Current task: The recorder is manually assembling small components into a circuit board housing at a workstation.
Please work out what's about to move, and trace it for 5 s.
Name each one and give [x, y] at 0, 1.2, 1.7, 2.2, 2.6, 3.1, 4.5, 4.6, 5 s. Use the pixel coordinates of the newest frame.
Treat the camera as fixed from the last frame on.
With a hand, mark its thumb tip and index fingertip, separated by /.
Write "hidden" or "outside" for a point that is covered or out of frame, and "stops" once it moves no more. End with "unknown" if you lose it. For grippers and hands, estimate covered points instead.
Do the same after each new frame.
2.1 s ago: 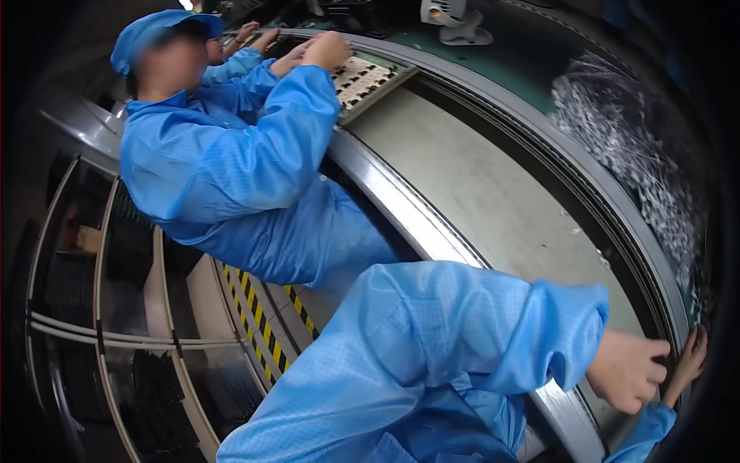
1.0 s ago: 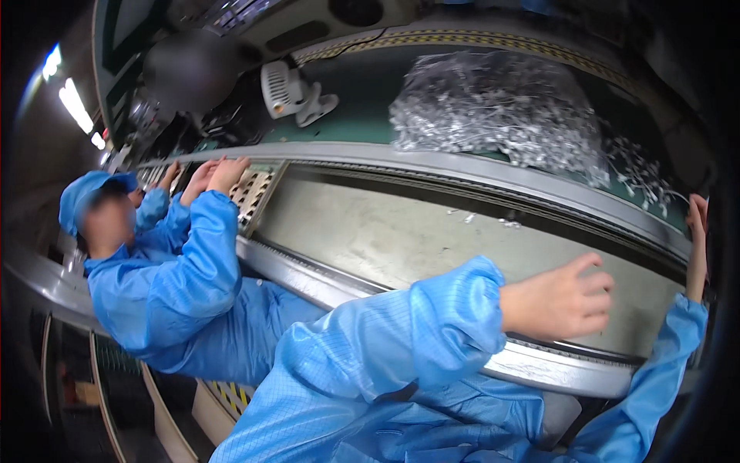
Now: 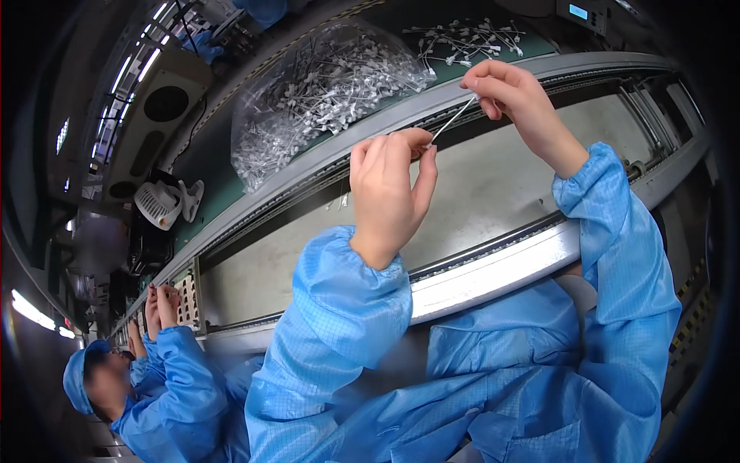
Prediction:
white wire with connector: [453, 119] [426, 120] hidden hidden hidden hidden hidden hidden [539, 69]
left hand: [428, 152]/[428, 142] [424, 148]/[421, 137] [462, 143]/[454, 133] [484, 140]/[463, 131] [481, 145]/[459, 135] [495, 142]/[494, 127] [491, 99]/[483, 101] [508, 89]/[498, 87] [525, 57]/[521, 60]
right hand: [471, 80]/[463, 86] [507, 47]/[502, 36] [557, 34]/[550, 27] unknown

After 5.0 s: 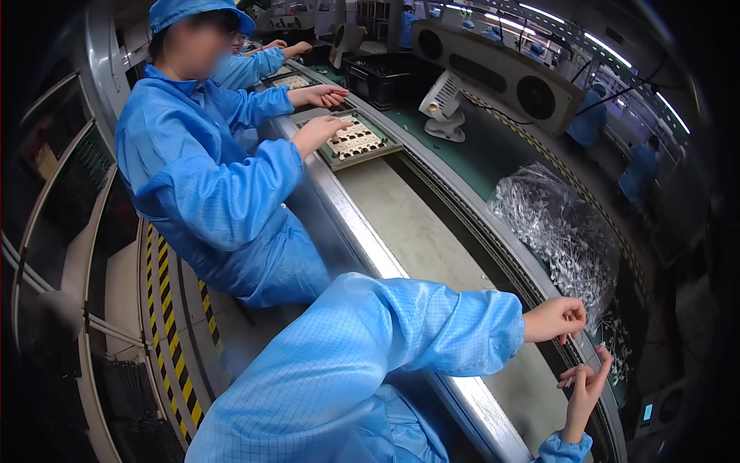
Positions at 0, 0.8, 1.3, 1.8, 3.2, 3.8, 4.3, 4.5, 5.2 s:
green carrier tray with circuit board panel: [353, 139] [353, 139] [353, 139] [436, 236] [454, 276] [458, 292] stops
white wire with connector: [577, 340] [579, 363] hidden hidden [447, 176] [469, 176] [464, 194] [461, 192] [465, 197]
white wire with connector: hidden [620, 353] [606, 355] [606, 352] [489, 215] [486, 228] [487, 228] [488, 230] [487, 237]
left hand: [582, 326]/[579, 325] [579, 334]/[575, 333] [397, 189]/[393, 185] [389, 180]/[386, 175] [450, 213]/[452, 210] [465, 199]/[467, 192] [469, 204]/[473, 200] [467, 202]/[472, 199] [451, 216]/[454, 213]
right hand: [581, 365]/[593, 348] [628, 357]/[617, 340] [617, 358]/[613, 352] [613, 359]/[612, 355] [498, 235]/[500, 237] [476, 255]/[481, 257] [479, 255]/[484, 257] [481, 255]/[484, 257] [494, 270]/[489, 256]

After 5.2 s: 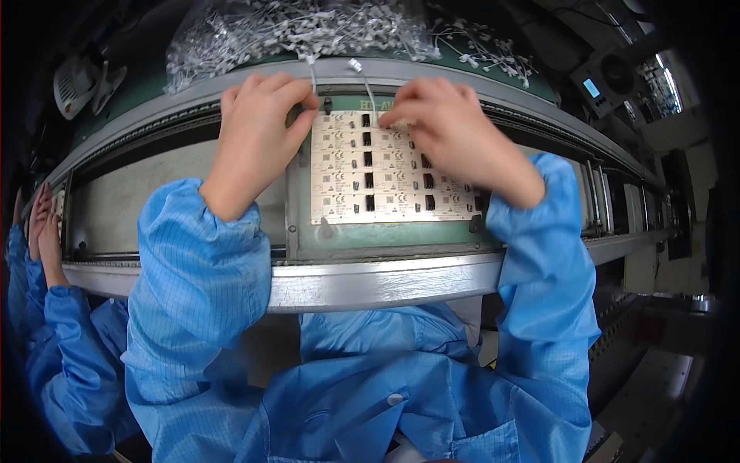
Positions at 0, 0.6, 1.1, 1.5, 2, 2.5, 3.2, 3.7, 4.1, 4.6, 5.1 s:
white wire with connector: [313, 79] [323, 84] [325, 84] [345, 89] stops
white wire with connector: hidden hidden hidden [503, 51] [447, 98] [438, 87] [442, 89] stops
white wire with connector: hidden hidden hidden hidden hidden hidden [359, 75] [333, 85] [325, 94] [334, 96] [333, 90]
left hand: [308, 112]/[308, 106] [308, 124]/[308, 123] [308, 126]/[311, 122] [326, 118]/[326, 111] [456, 30]/[458, 22] outside [330, 111]/[331, 105] [324, 142]/[322, 141] [316, 140]/[317, 140] [316, 147]/[320, 143] [320, 140]/[321, 136]
right hand: [419, 118]/[396, 108] [505, 63]/[504, 51] [521, 41]/[519, 39] [547, 76]/[531, 62] [444, 131]/[447, 126] [435, 130]/[436, 128] [452, 131]/[450, 129] [495, 63]/[491, 49] [497, 40]/[497, 37] [529, 46]/[526, 43] [532, 64]/[527, 58]

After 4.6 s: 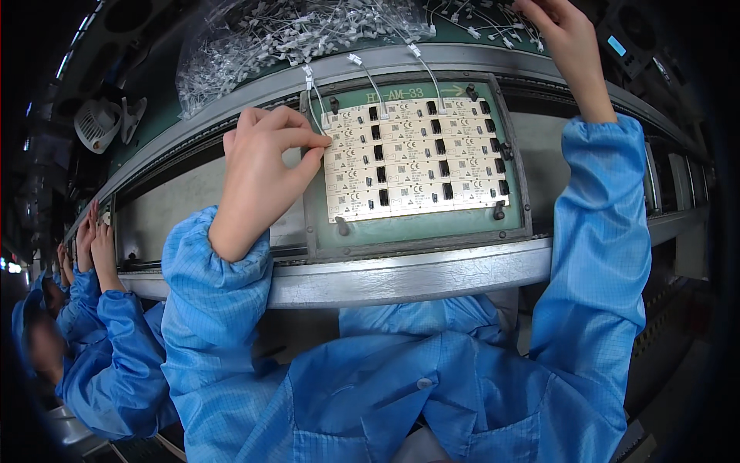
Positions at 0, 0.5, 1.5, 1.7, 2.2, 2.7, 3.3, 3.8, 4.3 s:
white wire with connector: [311, 104] [310, 98] [309, 97] [314, 101] hidden hidden [322, 123] hidden hidden
white wire with connector: hidden hidden hidden hidden [514, 36] [448, 82] [444, 90] stops
white wire with connector: hidden [457, 48] [457, 48] [457, 48] [460, 63] [427, 29] [368, 92] [360, 62] [392, 75]
left hand: [314, 152]/[318, 146] [318, 143]/[319, 139] [317, 145]/[320, 145] [314, 151]/[317, 148] [450, 65]/[451, 55] [414, 23]/[420, 20] [333, 66]/[341, 54] [354, 83]/[354, 70] [380, 103]/[376, 101]
right hand: [519, 0]/outside [525, 19]/[519, 13] [523, 30]/[517, 25] [517, 29]/[509, 23] [544, 38]/[535, 27] [461, 95]/[457, 88] [466, 127]/[468, 121] [481, 81]/[472, 76] [452, 11]/[435, 1]

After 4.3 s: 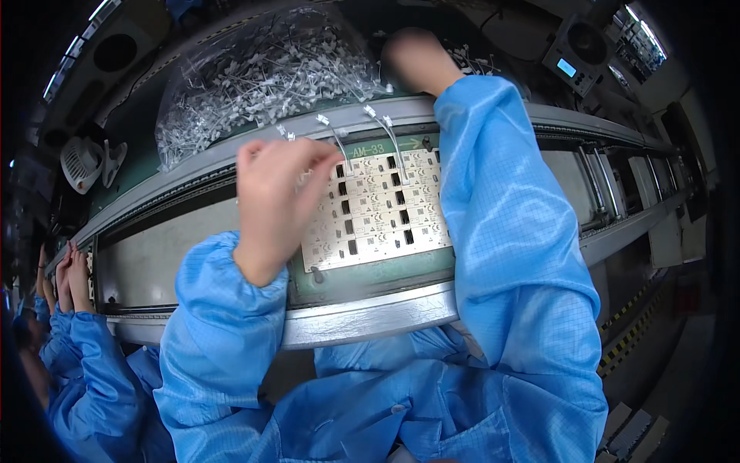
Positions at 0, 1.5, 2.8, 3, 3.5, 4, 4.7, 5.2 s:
white wire with connector: [342, 139] [349, 149] [350, 148] [353, 151] [352, 151] hidden hidden [357, 154]
white wire with connector: hidden [423, 94] [480, 102] [476, 108] [476, 104] [476, 101] [479, 85] [469, 106]
white wire with connector: hidden hidden hidden hidden hidden hidden [411, 51] [396, 53]
left hand: [335, 162]/[332, 161] [340, 191]/[340, 185] [342, 187]/[346, 180] [337, 188]/[342, 187] [337, 185]/[341, 178] [351, 173]/[351, 161] [395, 54]/[398, 41] [400, 34]/[400, 31]
right hand: [406, 62]/[391, 53] [477, 79]/[479, 80] [507, 94]/[507, 92] [501, 96]/[501, 91] [499, 93]/[499, 91] [504, 94]/[504, 94] [498, 94]/[494, 86] [479, 108]/[479, 105]

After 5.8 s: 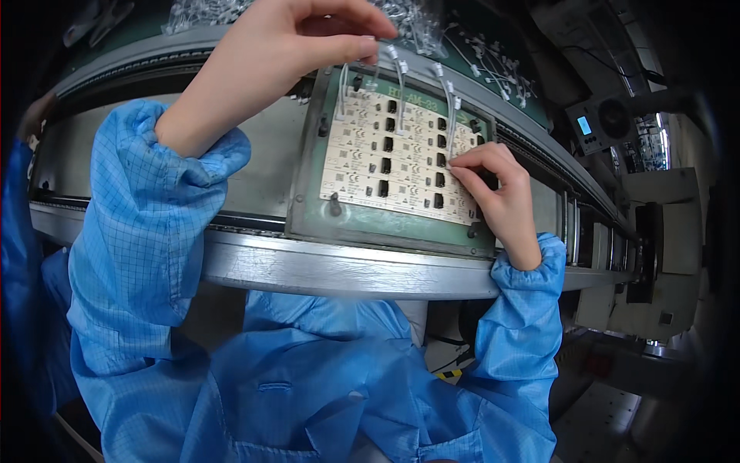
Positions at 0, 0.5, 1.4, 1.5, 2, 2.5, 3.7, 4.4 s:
white wire with connector: [377, 64] [396, 95] [360, 25] [366, 26] [349, 91] [350, 94] hidden [365, 94]
white wire with connector: hidden hidden hidden hidden hidden hidden [525, 71] [498, 65]
left hand: [373, 41]/[377, 34] [375, 53]/[379, 52] [342, 58]/[359, 44] [338, 67]/[346, 66] [326, 133]/[325, 132] [319, 136]/[320, 131] [440, 51]/[441, 46] outside
right hand: [462, 169]/[461, 163] [461, 169]/[460, 164] [475, 175]/[462, 160] [490, 109]/[485, 94] [502, 64]/[500, 56] [566, 71]/[561, 66] [540, 90]/[533, 76] [497, 89]/[497, 86]

